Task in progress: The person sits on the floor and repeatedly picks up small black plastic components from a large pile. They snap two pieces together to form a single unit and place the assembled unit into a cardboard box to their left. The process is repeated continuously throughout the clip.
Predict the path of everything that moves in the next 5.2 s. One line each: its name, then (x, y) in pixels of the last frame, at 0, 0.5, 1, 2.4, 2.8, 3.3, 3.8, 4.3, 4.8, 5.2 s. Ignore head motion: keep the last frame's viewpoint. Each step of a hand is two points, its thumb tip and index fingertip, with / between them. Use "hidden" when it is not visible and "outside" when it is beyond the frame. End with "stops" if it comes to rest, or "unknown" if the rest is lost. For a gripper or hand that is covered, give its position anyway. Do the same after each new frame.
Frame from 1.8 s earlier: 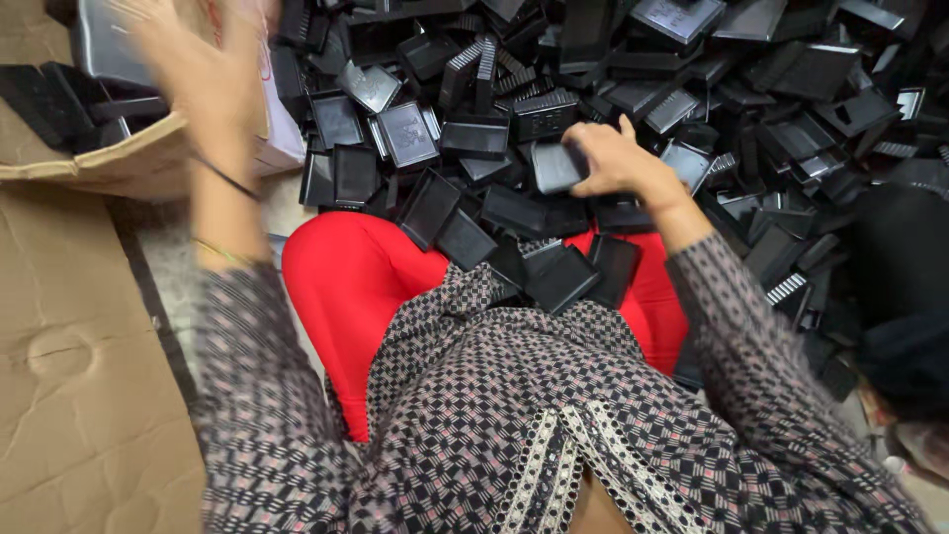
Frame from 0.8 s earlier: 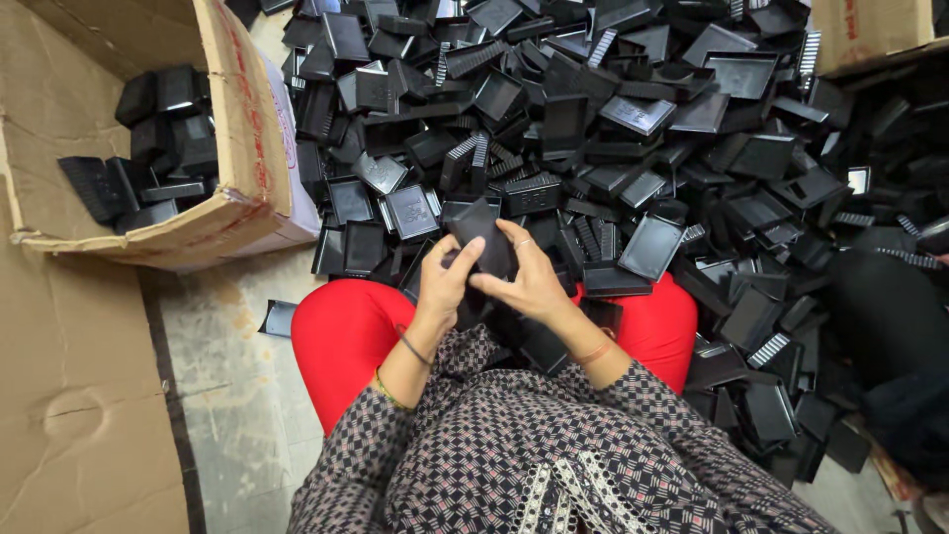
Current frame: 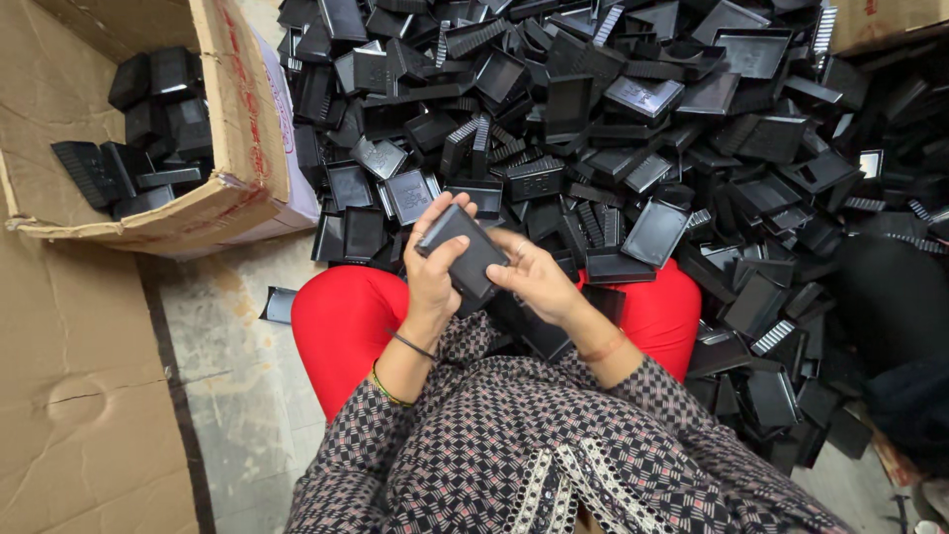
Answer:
black plastic case half: (461, 255) (203, 95) hidden hidden hidden hidden hidden hidden hidden hidden
black plastic case half: (464, 255) (203, 95) hidden hidden hidden hidden hidden hidden hidden hidden
black plastic case: hidden hidden (478, 235) (477, 226) (418, 206) hidden hidden hidden hidden hidden
black plastic case half: (476, 197) (476, 197) (476, 197) (476, 197) (476, 197) (468, 205) (377, 260) (434, 282) (465, 274) (454, 294)
left hand: (464, 242)/(451, 200) (254, 113)/(181, 85) (497, 233)/(460, 202) (488, 220)/(470, 190) (420, 209)/(407, 175) (423, 199)/(373, 169) (343, 221)/(346, 219) (420, 244)/(416, 231) (454, 225)/(457, 216) (444, 251)/(445, 241)
right hand: (493, 272)/(489, 234) (523, 193)/(524, 166) (497, 263)/(499, 246) (497, 265)/(505, 226) (471, 242)/(465, 227) (478, 234)/(481, 228) (549, 192)/(551, 183) (552, 290)/(553, 274) (537, 268)/(548, 230) (532, 331)/(537, 310)

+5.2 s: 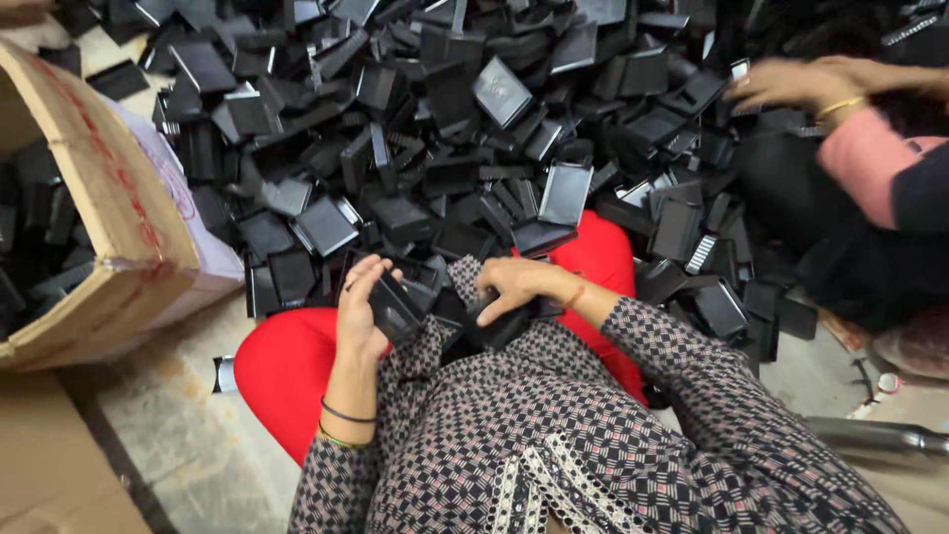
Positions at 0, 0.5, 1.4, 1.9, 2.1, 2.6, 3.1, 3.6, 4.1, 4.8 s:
black plastic case half: (394, 307) (403, 299) (400, 259) (378, 259) (291, 257) outside stops
black plastic case lid: (501, 319) (456, 179) (403, 259) (378, 259) (291, 257) outside stops
black plastic case half: hidden hidden hidden hidden hidden (537, 154) (383, 252) (408, 240) (383, 252) (279, 252)
shiny black plastic tray: (565, 194) (565, 194) (565, 194) (565, 194) (565, 194) (564, 200) (564, 206) (415, 238) (390, 253) (281, 252)
left hand: (376, 268)/(375, 258) (390, 251)/(387, 238) (359, 242)/(370, 214) (382, 256)/(358, 231) (314, 263)/(277, 251) (341, 233)/(311, 209) (393, 256)/(375, 206) (393, 234)/(430, 226) (308, 243)/(350, 204) (301, 245)/(292, 214)
right hand: (489, 319)/(489, 298) (479, 201)/(487, 200) (413, 301)/(405, 242) (407, 270)/(397, 253) (411, 278)/(407, 241) (543, 184)/(557, 150) (538, 210)/(560, 188) (451, 285)/(444, 253) (405, 299)/(402, 245) (420, 239)/(420, 223)

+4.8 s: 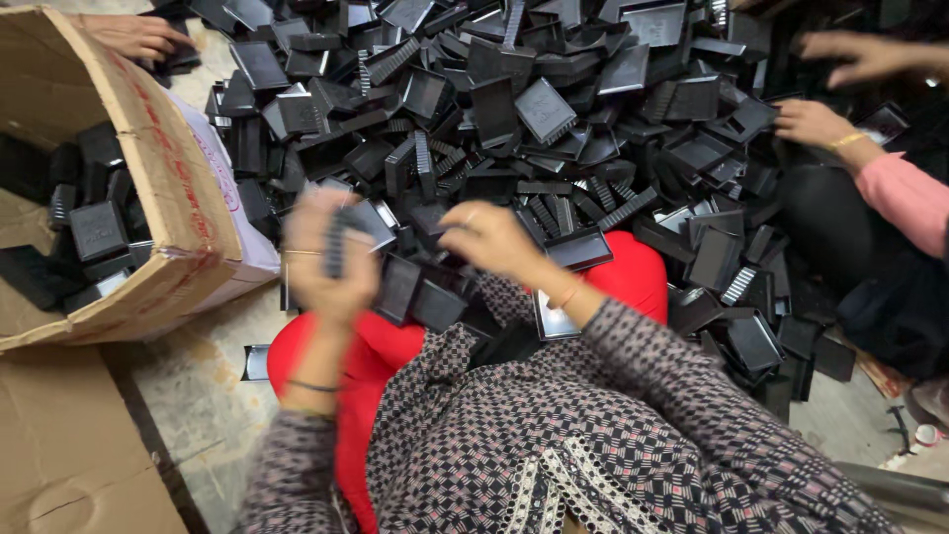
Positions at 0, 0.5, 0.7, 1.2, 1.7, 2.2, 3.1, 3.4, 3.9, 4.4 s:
black plastic case half: (341, 245) (33, 171) (33, 171) (33, 171) (33, 171) (33, 171) hidden hidden hidden hidden
shiny black plastic tray: (341, 245) (33, 171) (33, 171) (33, 171) (33, 171) (33, 171) hidden hidden hidden hidden
black plastic case half: hidden (476, 236) (401, 236) (429, 276) (458, 230) (419, 252) (318, 241) (46, 160) hidden hidden
embossed black plastic lid: (544, 111) (544, 111) (544, 111) (532, 115) (463, 221) (416, 247) (311, 238) (33, 156) hidden hidden
black plastic tray: (495, 113) (495, 113) (495, 113) (495, 113) (495, 113) (495, 113) (495, 113) (489, 111) (384, 231) (440, 277)
black plastic case half: hidden hidden hidden hidden hidden hidden hidden hidden (508, 174) (539, 171)
left hand: (347, 237)/(343, 209) (437, 238)/(433, 233) (377, 214)/(355, 200) (371, 217)/(414, 214) (423, 203)/(438, 192) (341, 212)/(390, 194) (362, 240)/(303, 243) (144, 157)/(8, 151) (391, 239)/(393, 212) (427, 252)/(425, 221)
right hand: (451, 241)/(453, 226) (500, 246)/(506, 243) (465, 215)/(472, 205) (542, 129)/(551, 109) (469, 242)/(470, 208) (436, 283)/(432, 240) (443, 239)/(438, 209) (507, 155)/(508, 152) (519, 178)/(519, 164) (541, 185)/(551, 172)

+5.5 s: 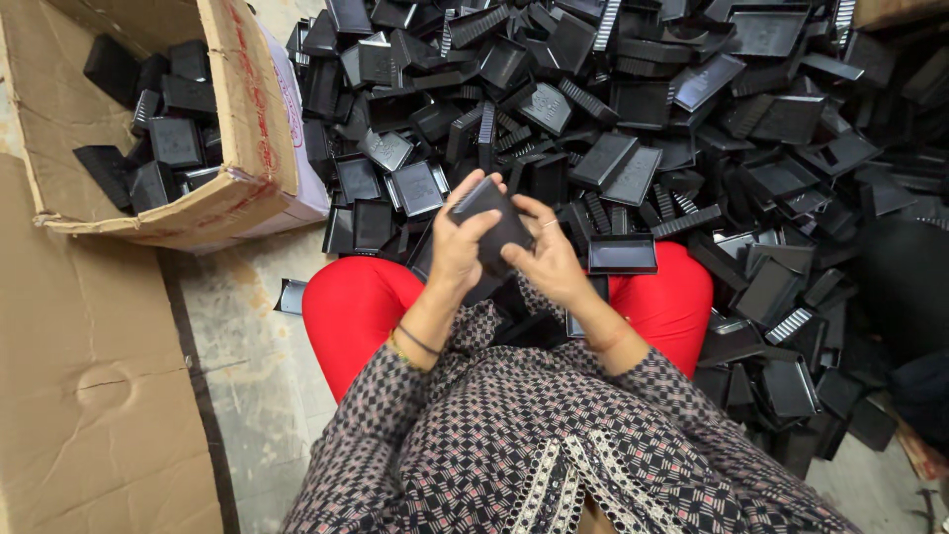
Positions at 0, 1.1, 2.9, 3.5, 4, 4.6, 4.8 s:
black plastic case half: hidden hidden (549, 172) (340, 228) (418, 362) (368, 365) (365, 351)
left hand: (496, 215)/(483, 171) (397, 179)/(371, 156) (260, 62)/(138, 37) (298, 193)/(305, 185) (478, 351)/(482, 325) (425, 341)/(424, 328) (434, 326)/(424, 306)
right hand: (505, 252)/(518, 208) (422, 94)/(415, 64) (537, 175)/(555, 177) (457, 269)/(439, 262) unknown

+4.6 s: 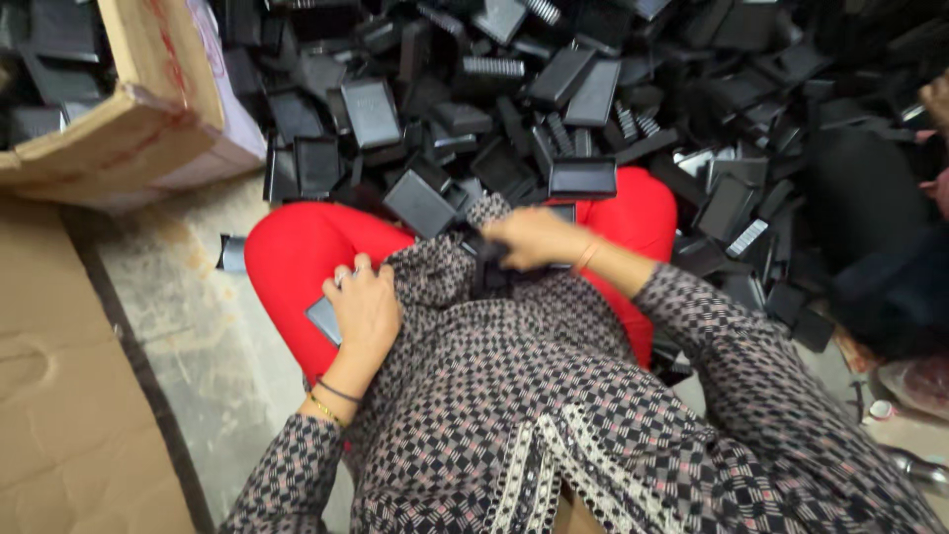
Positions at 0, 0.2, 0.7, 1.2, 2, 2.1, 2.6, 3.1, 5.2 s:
black plastic case half: (326, 319) (321, 303) (484, 174) (431, 166) (293, 104) (97, 18) hidden hidden hidden
black plastic case lid: hidden hidden (496, 165) (435, 166) (293, 104) (97, 18) hidden hidden hidden
black plastic case half: hidden hidden hidden hidden hidden hidden (518, 33) (380, 150) hidden
left hand: (385, 289)/(384, 275) (394, 272)/(381, 252) (470, 163)/(477, 159) (371, 118)/(411, 110) (308, 102)/(283, 56) (149, 12)/outside (432, 136)/(433, 132) (383, 148)/(376, 118) outside
right hand: (506, 257)/(489, 236) (554, 123)/(566, 78) (522, 158)/(518, 132) (446, 197)/(447, 150) (441, 145)/(441, 129) (467, 75)/(474, 69) (486, 63)/(499, 57) (395, 35)/(390, 14) (440, 67)/(436, 57)

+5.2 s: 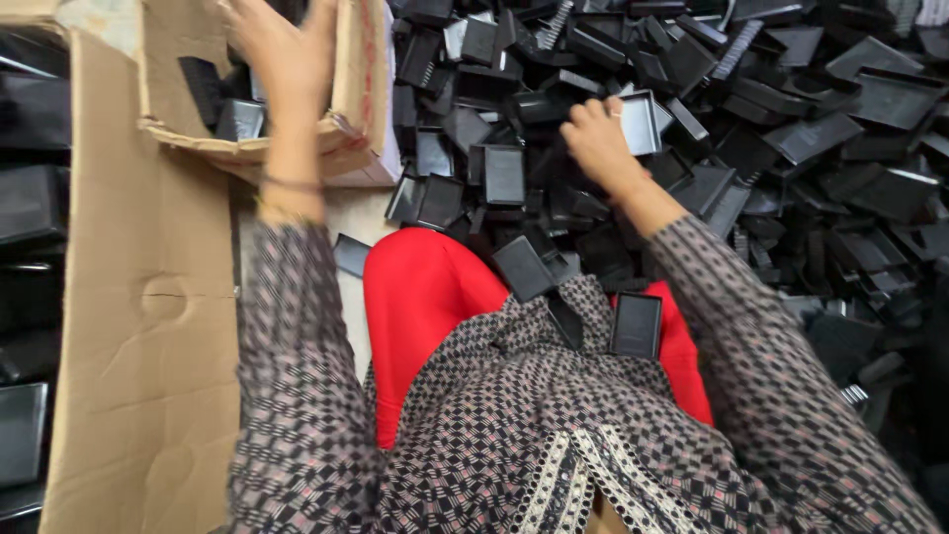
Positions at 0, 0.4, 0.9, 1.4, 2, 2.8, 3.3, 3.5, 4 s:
black plastic case half: hidden (465, 256) (368, 315) (401, 266) (373, 353) (391, 255) (404, 227) hidden hidden
left hand: outside (456, 229)/(469, 227) (375, 297)/(374, 293) (416, 254)/(420, 253) (416, 325)/(430, 328) (418, 228)/(418, 243) (440, 190)/(444, 200) (488, 162)/(481, 168) (687, 149)/(663, 111)
right hand: (571, 142)/(571, 132) (486, 280)/(479, 259) (353, 280)/(345, 253) (428, 262)/(403, 232) (440, 241)/(441, 233) (446, 231)/(432, 206) (490, 210)/(471, 191) (548, 206)/(533, 183) (737, 232)/(747, 209)

